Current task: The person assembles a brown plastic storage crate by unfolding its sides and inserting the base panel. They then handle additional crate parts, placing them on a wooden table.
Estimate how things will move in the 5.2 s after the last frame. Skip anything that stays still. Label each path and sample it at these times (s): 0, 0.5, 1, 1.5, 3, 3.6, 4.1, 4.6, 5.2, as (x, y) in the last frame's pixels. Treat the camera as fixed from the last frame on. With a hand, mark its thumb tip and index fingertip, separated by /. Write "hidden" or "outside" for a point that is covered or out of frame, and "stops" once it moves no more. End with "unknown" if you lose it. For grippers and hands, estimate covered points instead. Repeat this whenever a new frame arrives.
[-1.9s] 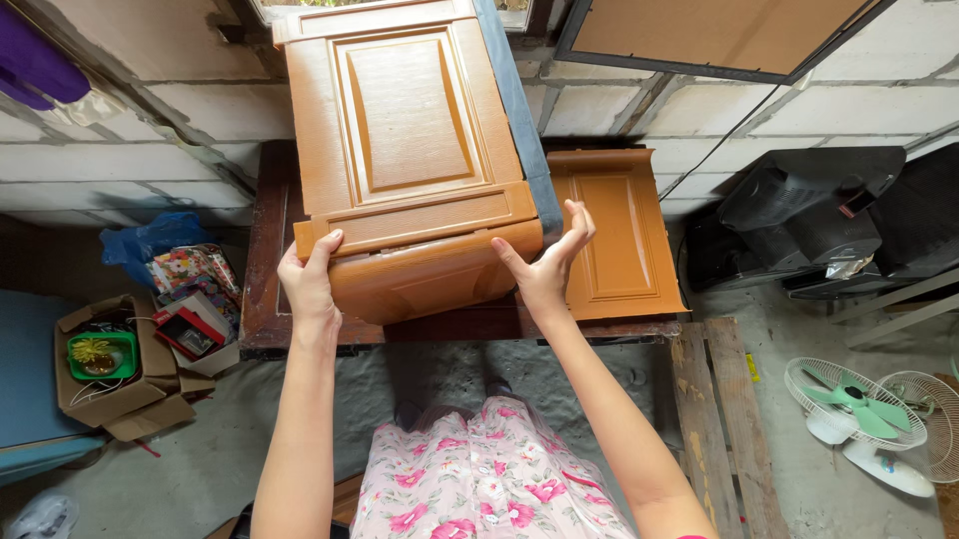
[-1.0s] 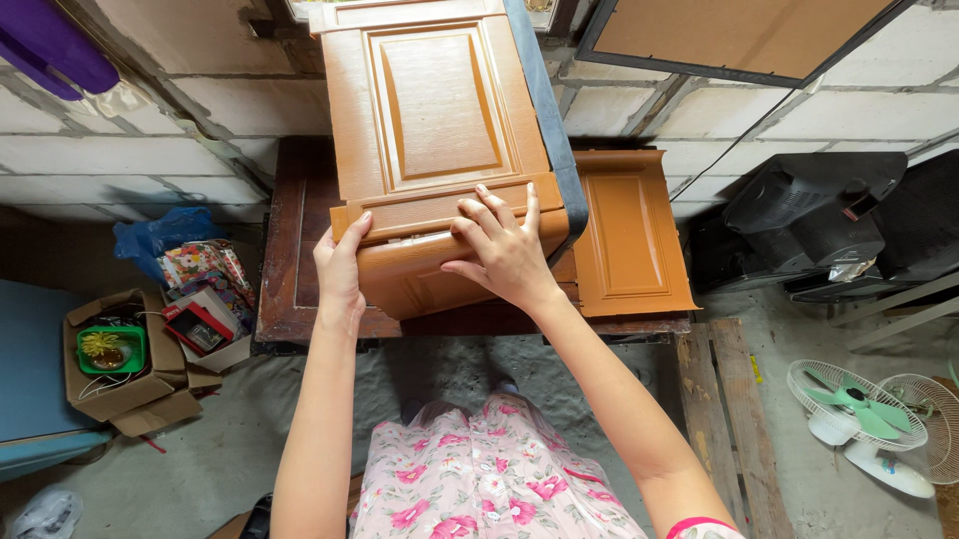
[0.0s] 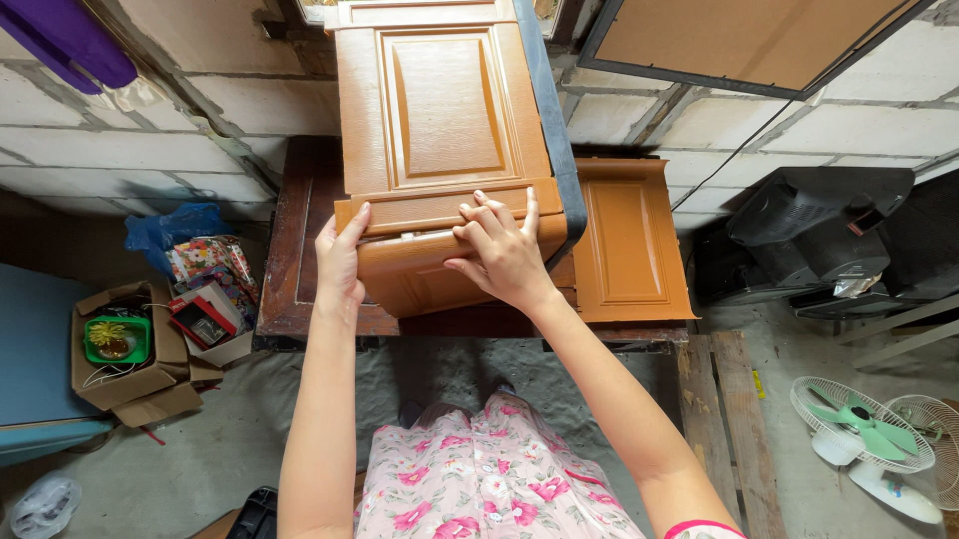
left hand: (365, 207)/(368, 200) (339, 209)/(363, 210) (407, 255)/(363, 204) (414, 276)/(400, 232) (406, 282)/(324, 244) (402, 261)/(325, 224) (358, 215)/(304, 192) (330, 185)/(352, 176) (337, 191)/(360, 196)
right hand: (448, 263)/(460, 233) (445, 264)/(459, 222) (445, 270)/(456, 213) (440, 270)/(453, 222) (503, 263)/(533, 180) (521, 257)/(553, 184) (542, 264)/(561, 217) (564, 215)/(564, 182) (569, 207)/(573, 174)

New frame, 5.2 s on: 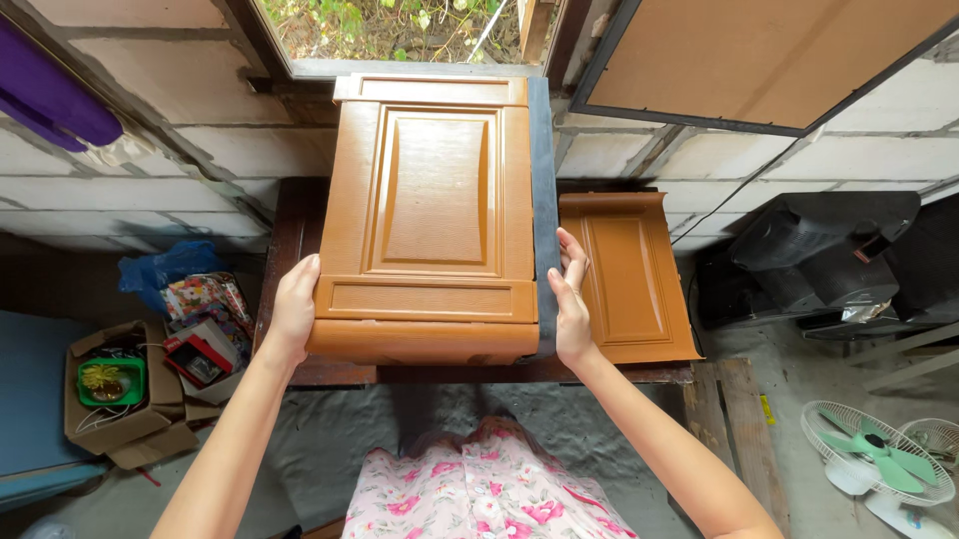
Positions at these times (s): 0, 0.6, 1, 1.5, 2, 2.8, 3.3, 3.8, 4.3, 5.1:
brown plastic crate with black base: (436, 222) (437, 231) (439, 230) (429, 231) (430, 232) (467, 232) (475, 246) (472, 239) (514, 259) (510, 256)
left hand: (315, 258)/(341, 260) (316, 268)/(324, 257) (437, 321)/(414, 280) (553, 341)/(499, 282) (545, 348)/(495, 286) (470, 384)/(464, 302) (404, 383)/(409, 309) (441, 338)/(417, 299) (399, 321)/(413, 296) (398, 307)/(412, 304)
right hand: (556, 272)/(560, 233) (543, 292)/(572, 247) (559, 287)/(525, 264) (527, 255)/(506, 227) (525, 261)/(502, 225) (505, 319)/(505, 268) (472, 352)/(479, 288) (479, 336)/(482, 249) (466, 348)/(498, 268) (466, 347)/(498, 269)

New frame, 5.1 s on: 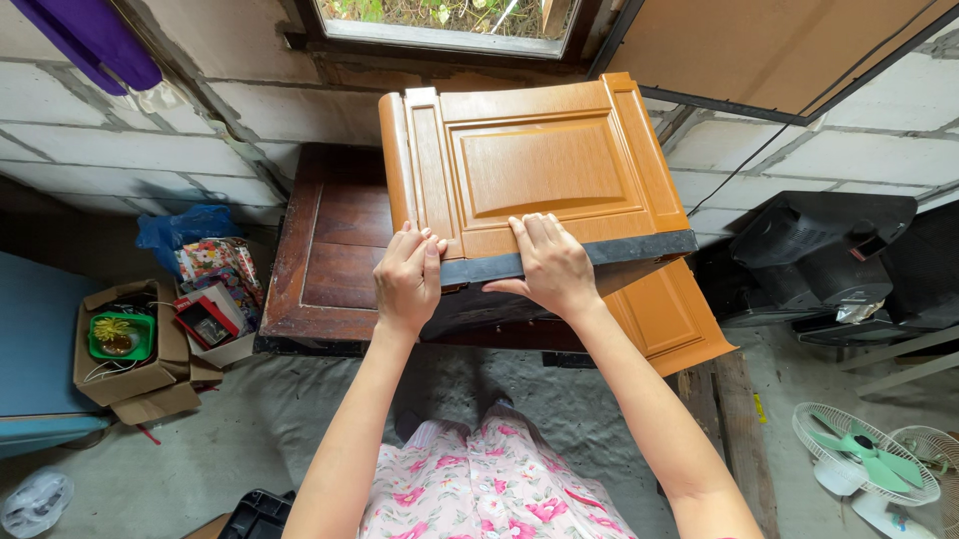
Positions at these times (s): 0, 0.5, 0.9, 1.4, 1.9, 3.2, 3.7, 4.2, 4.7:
brown plastic crate with black base: (533, 204) (530, 204) (531, 198) (539, 205) (534, 199) (525, 205) (524, 206) (480, 211) (482, 212)
left hand: (430, 239)/(440, 242) (405, 259)/(397, 212) (385, 252)/(386, 213) (439, 276)/(430, 226) (457, 251)/(454, 242) (429, 249)/(438, 238) (422, 248)/(432, 238) (344, 217)/(365, 213) (482, 275)/(484, 242)
right hand: (485, 291)/(519, 218) (472, 307)/(492, 221) (439, 310)/(446, 226) (468, 315)/(497, 214) (479, 304)/(506, 223) (506, 297)/(528, 217) (511, 293)/(524, 214) (560, 304)/(606, 232) (561, 300)/(601, 261)

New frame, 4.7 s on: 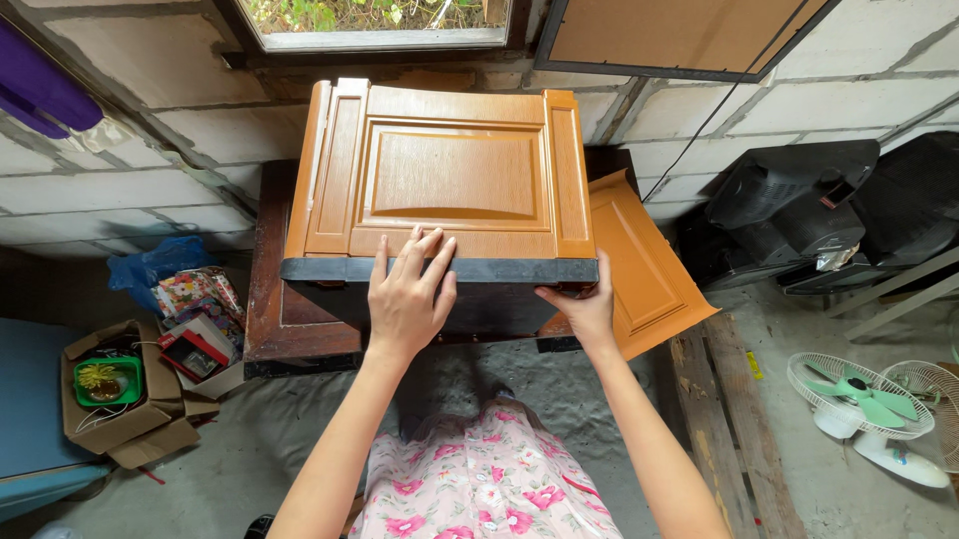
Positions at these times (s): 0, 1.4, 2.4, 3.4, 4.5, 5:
brown plastic crate with black base: (445, 210) (394, 212) (402, 231) (437, 226) stops
left hand: (451, 274)/(449, 240) (371, 285)/(337, 232) (312, 205)/(286, 155) (288, 308)/(272, 276) (357, 337)/(345, 331) (356, 330)/(347, 326)
right hand: (538, 288)/(574, 244) (486, 324)/(504, 306) (524, 284)/(548, 251) (579, 257)/(593, 234) (549, 294)/(580, 285) (544, 303)/(550, 302)

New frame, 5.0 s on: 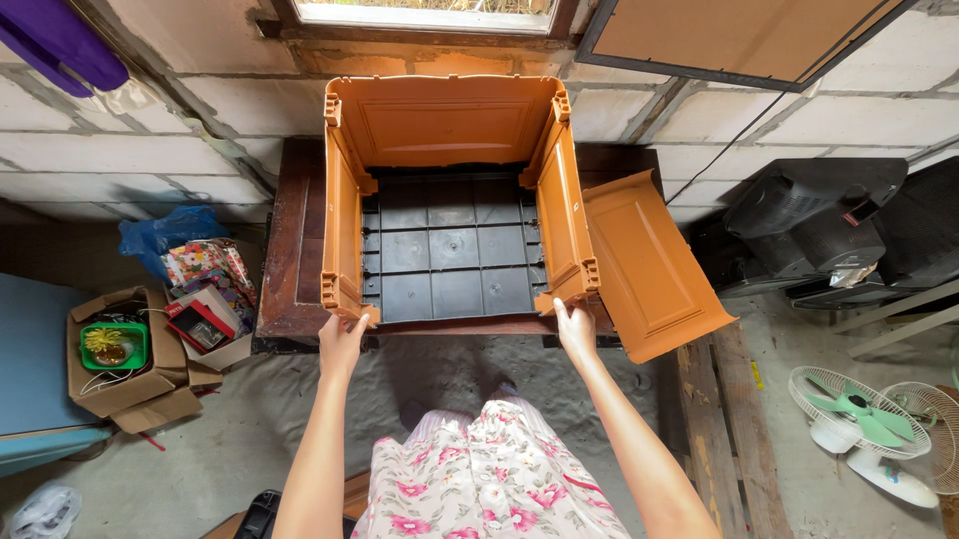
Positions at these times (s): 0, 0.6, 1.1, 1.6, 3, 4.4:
brown plastic crate with black base: (454, 207) (452, 203) (454, 187) (453, 179) (469, 189) (469, 189)
brown plastic crate panel: (647, 266) (647, 266) (647, 266) (647, 266) (668, 279) (703, 311)
left hand: (365, 315)/(355, 311) (346, 299)/(320, 276) (339, 269)/(319, 245) (345, 260)/(324, 234) (558, 371)/(555, 325) (590, 369)/(584, 325)
right hand: (556, 299)/(562, 299) (582, 275)/(598, 253) (570, 270)/(591, 245) (575, 246)/(597, 217) (649, 378)/(644, 349) (695, 384)/(718, 370)

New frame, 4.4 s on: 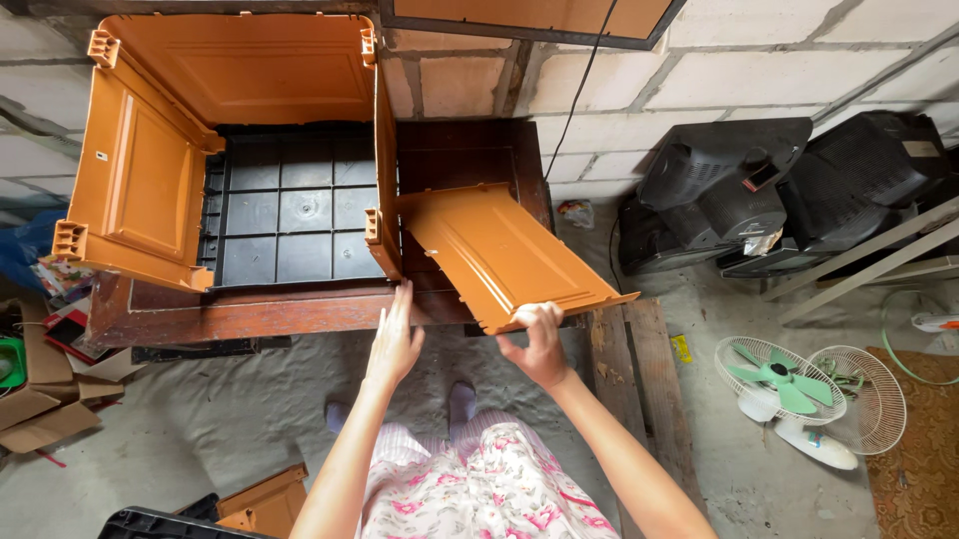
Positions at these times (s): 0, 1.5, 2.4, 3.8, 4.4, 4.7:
brown plastic crate panel: (502, 258) (337, 315) (222, 270) (244, 212) (230, 209) (204, 199)
left hand: (416, 328)/(404, 282) (223, 330)/(216, 326) (83, 261)/(78, 251) (122, 200)/(107, 195) (119, 189)/(111, 188) (78, 170)/(61, 167)
right hand: (495, 335)/(515, 319) (503, 277)/(500, 279) (416, 250)/(409, 259) (389, 202)/(406, 209) (357, 220)/(383, 201) (345, 216)/(382, 197)

